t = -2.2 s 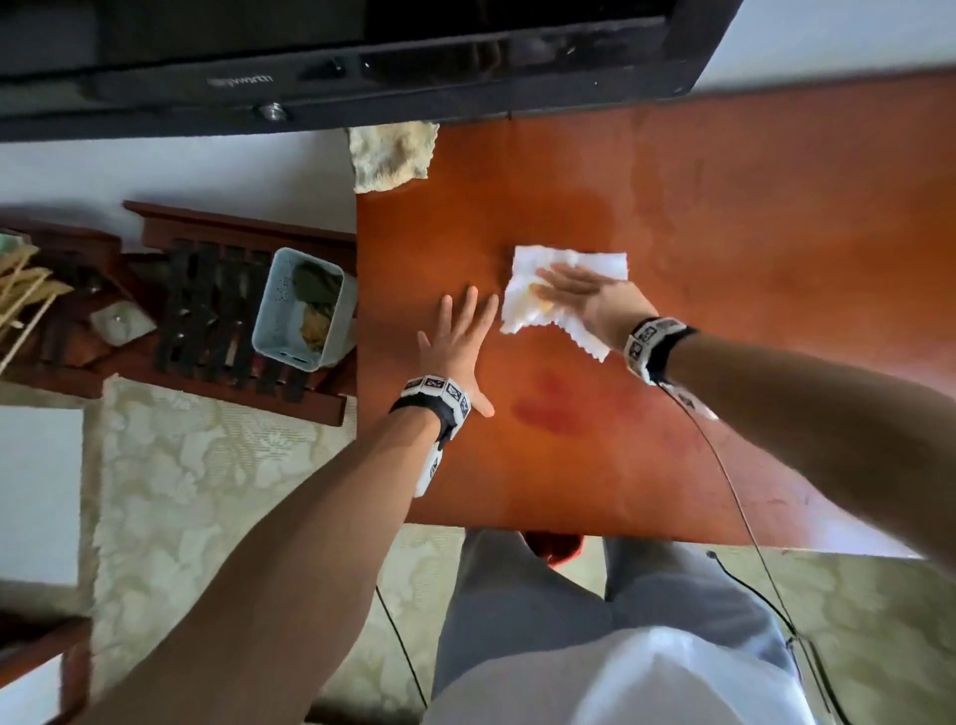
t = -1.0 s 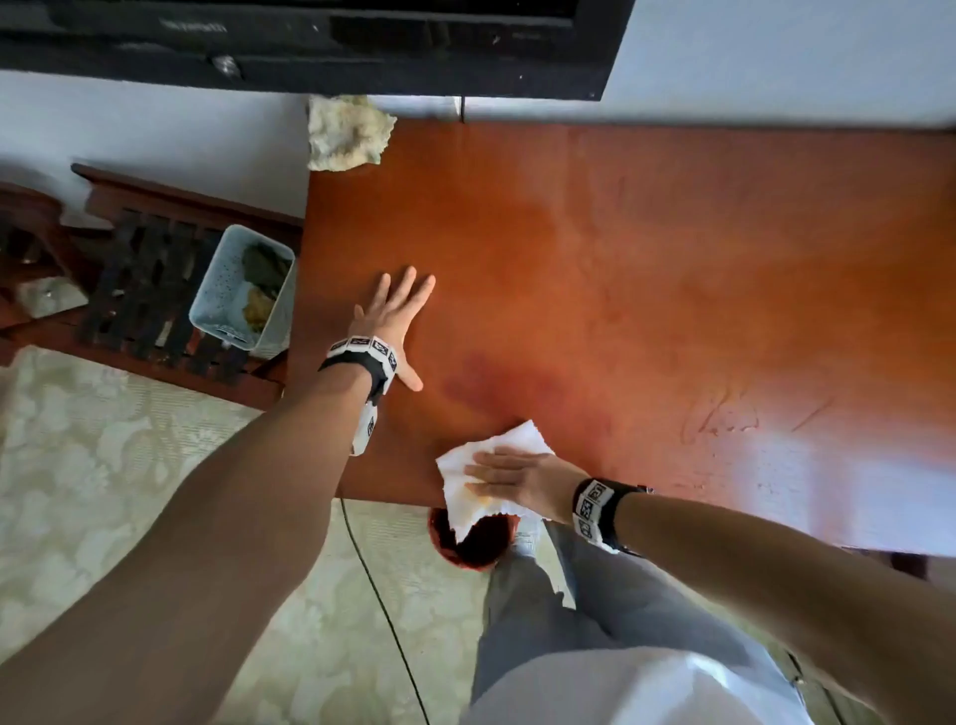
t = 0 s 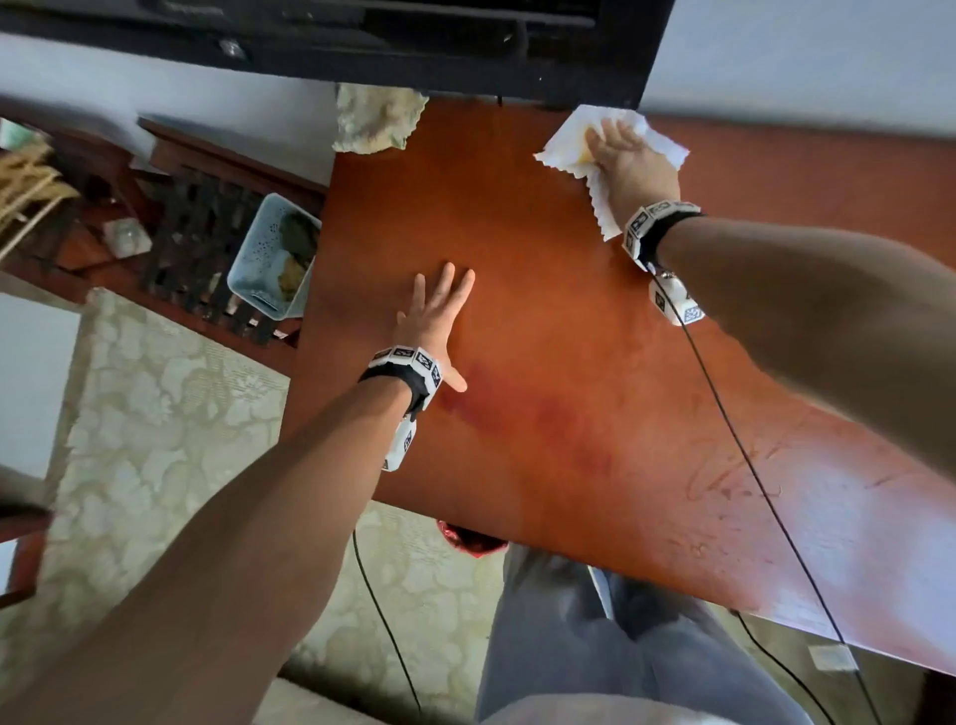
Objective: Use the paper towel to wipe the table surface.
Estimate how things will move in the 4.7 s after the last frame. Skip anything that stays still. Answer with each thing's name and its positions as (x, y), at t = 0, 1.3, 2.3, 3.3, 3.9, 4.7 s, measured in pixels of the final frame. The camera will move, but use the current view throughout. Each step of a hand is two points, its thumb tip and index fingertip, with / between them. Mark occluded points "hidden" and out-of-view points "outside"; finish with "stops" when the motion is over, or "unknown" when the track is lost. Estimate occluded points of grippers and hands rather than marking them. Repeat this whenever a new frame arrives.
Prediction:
white paper towel: (606, 157) (633, 174) (548, 498) (685, 180) (637, 319) (642, 335)
left hand: (463, 397)/(470, 277) (499, 368)/(513, 252) (504, 400)/(512, 305) (561, 390)/(562, 295) (559, 387)/(559, 291) (569, 303)/(572, 307)
right hand: (621, 168)/(590, 122) (650, 187)/(621, 143) (578, 524)/(534, 509) (702, 201)/(669, 159) (614, 340)/(621, 292) (699, 279)/(691, 273)

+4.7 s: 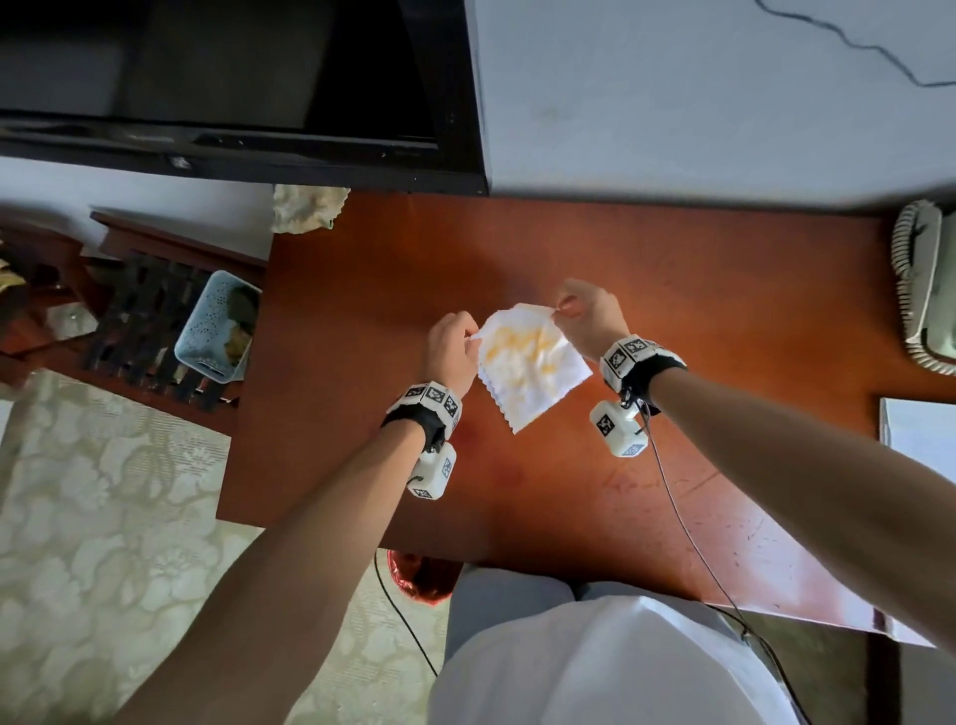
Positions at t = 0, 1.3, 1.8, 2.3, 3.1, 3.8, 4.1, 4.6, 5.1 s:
white paper towel: (527, 362) (541, 249) (508, 319) (498, 237) (490, 523) (523, 212) (525, 285) (514, 506) (449, 528)
left hand: (469, 341)/(470, 344) (465, 422)/(441, 327) (467, 416)/(444, 316) (465, 416)/(444, 317) (444, 450)/(444, 339) (442, 447)/(442, 337) (443, 448)/(440, 339) (420, 491)/(404, 431) (400, 518)/(379, 469)
right hand: (563, 314)/(554, 310) (524, 266)/(535, 229) (510, 337)/(487, 309) (497, 255)/(486, 221) (517, 527)/(473, 524) (514, 224)/(507, 201) (518, 303)/(505, 276) (526, 525)/(490, 501) (441, 553)/(427, 519)

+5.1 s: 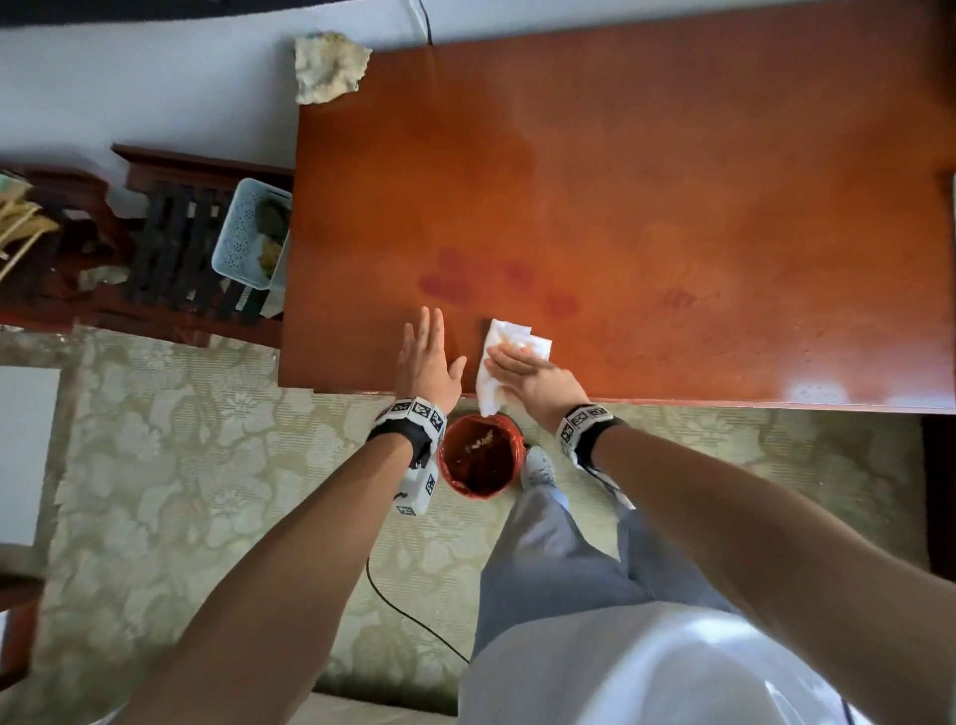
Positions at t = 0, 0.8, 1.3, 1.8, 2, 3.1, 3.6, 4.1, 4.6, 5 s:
white paper towel: (509, 362) (906, 368) (640, 350) (544, 340) (625, 323) (633, 163) (615, 190) (618, 102) (603, 90) (604, 52)
left hand: (460, 358)/(434, 312) (646, 392)/(571, 316) (584, 396)/(536, 303) (530, 412)/(466, 321) (569, 389)/(514, 288) (573, 315)/(544, 210) (572, 288)/(553, 186) (565, 255)/(553, 159) stops
right hand: (504, 385)/(486, 356) (875, 391)/(882, 357) (627, 381)/(618, 347) (539, 358)/(522, 330) (616, 343)/(604, 316) (624, 178)/(608, 153) (611, 217)/(594, 188) (615, 120)/(595, 100) (604, 122)/(582, 89) (598, 70)/(575, 53)

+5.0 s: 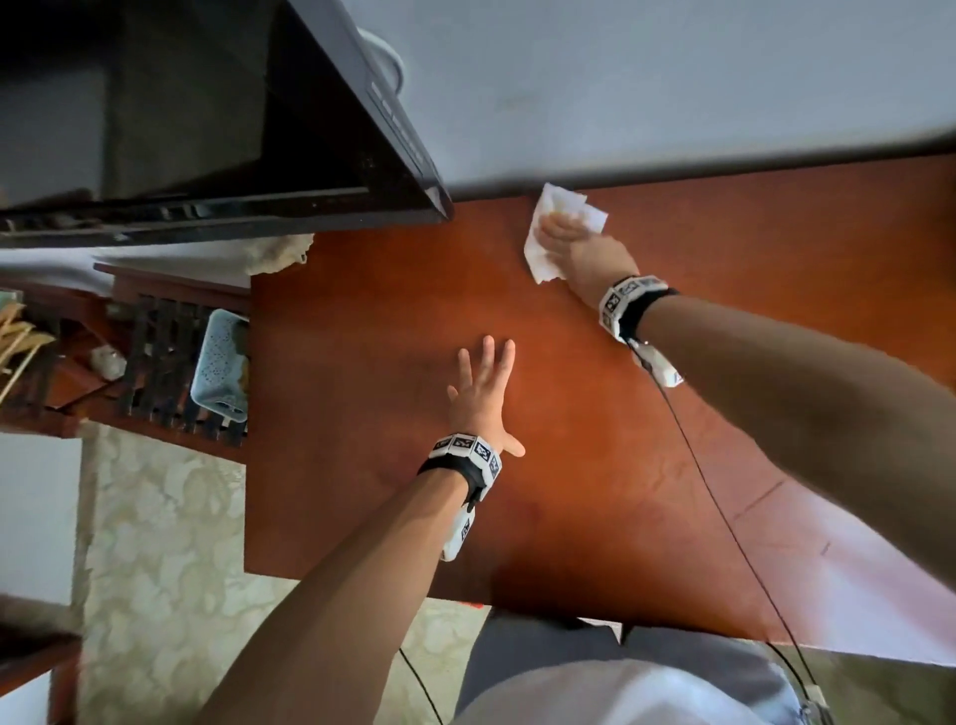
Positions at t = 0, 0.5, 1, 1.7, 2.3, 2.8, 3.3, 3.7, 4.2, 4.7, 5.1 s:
white paper towel: (560, 230) (596, 453) (647, 237) (664, 428) (695, 275) (711, 282) (699, 549) (721, 349) (711, 235) (747, 556) (743, 491)
left hand: (523, 457)/(508, 346) (538, 449)/(513, 335) (565, 430)/(543, 313) (562, 433)/(545, 311) (591, 439)/(606, 317) (590, 438)/(604, 316) (604, 528)/(611, 402) (601, 531)/(607, 405) (594, 531)/(602, 403) (605, 536)/(613, 406) (666, 462)/(659, 331)
right hand: (554, 252)/(530, 227) (627, 490)/(575, 453) (658, 264)/(624, 243) (691, 470)/(645, 431) (700, 297)/(669, 277) (702, 312)/(685, 279) (695, 576)/(667, 539) (704, 371)/(691, 332) (690, 264)/(685, 225) (759, 582)/(721, 550) (776, 517)/(730, 499)

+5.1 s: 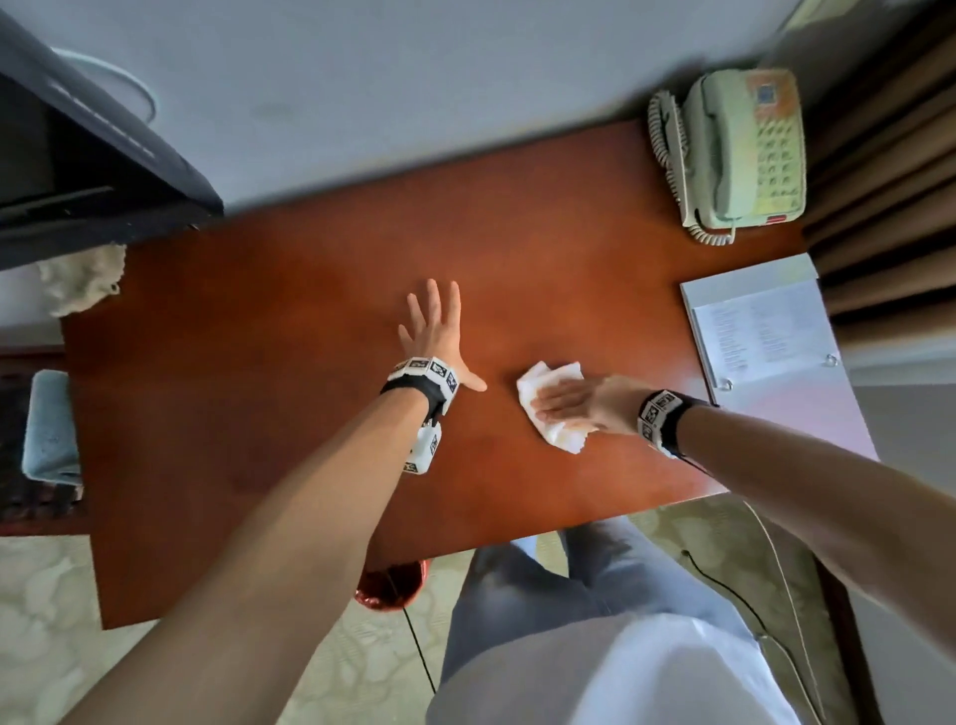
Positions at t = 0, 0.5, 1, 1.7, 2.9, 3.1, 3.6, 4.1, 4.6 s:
white paper towel: (553, 404) (520, 152) (564, 256) (601, 416) (609, 254) (630, 327) (661, 461) (637, 282) (653, 398)
left hand: (483, 393)/(451, 286) (485, 369)/(462, 265) (482, 369)/(461, 262) (535, 375)/(518, 267) (534, 352)/(518, 255) (559, 402)/(540, 312) (569, 479)/(553, 369) stops
right hand: (581, 418)/(543, 412) (520, 171)/(501, 161) (564, 279)/(542, 261) (632, 427)/(591, 425) (605, 277)/(588, 253) (630, 355)/(610, 331) (681, 499)/(639, 471) (637, 312)/(610, 284) (668, 432)/(636, 407)

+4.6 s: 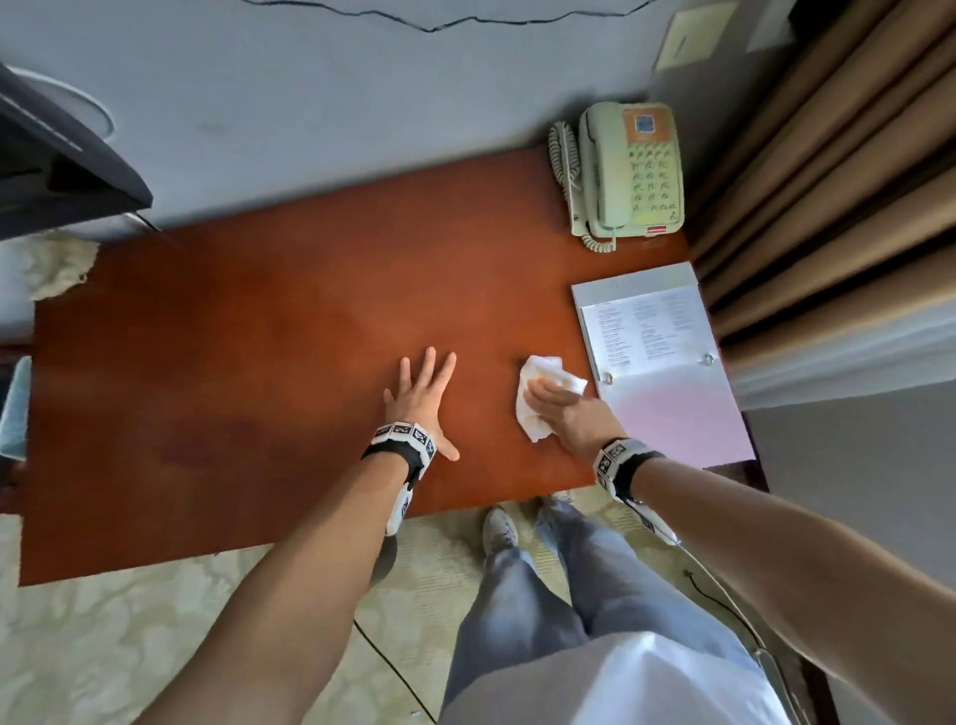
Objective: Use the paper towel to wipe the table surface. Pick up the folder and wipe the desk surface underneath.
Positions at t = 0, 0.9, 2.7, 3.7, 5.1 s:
white paper towel: (545, 393) (789, 461) (606, 394) (672, 356) (528, 346)
white and pink ring folder: (660, 368) (663, 378) (719, 305) (742, 273) (750, 228)
left hand: (455, 464)/(451, 356) (611, 486)/(616, 460) (640, 339)/(623, 337) (654, 299)/(653, 288) (649, 249)/(654, 244)
right hand: (560, 427)/(528, 401) (804, 477)/(798, 449) (606, 432)/(595, 395) (685, 399)/(643, 399) (529, 361)/(505, 337)

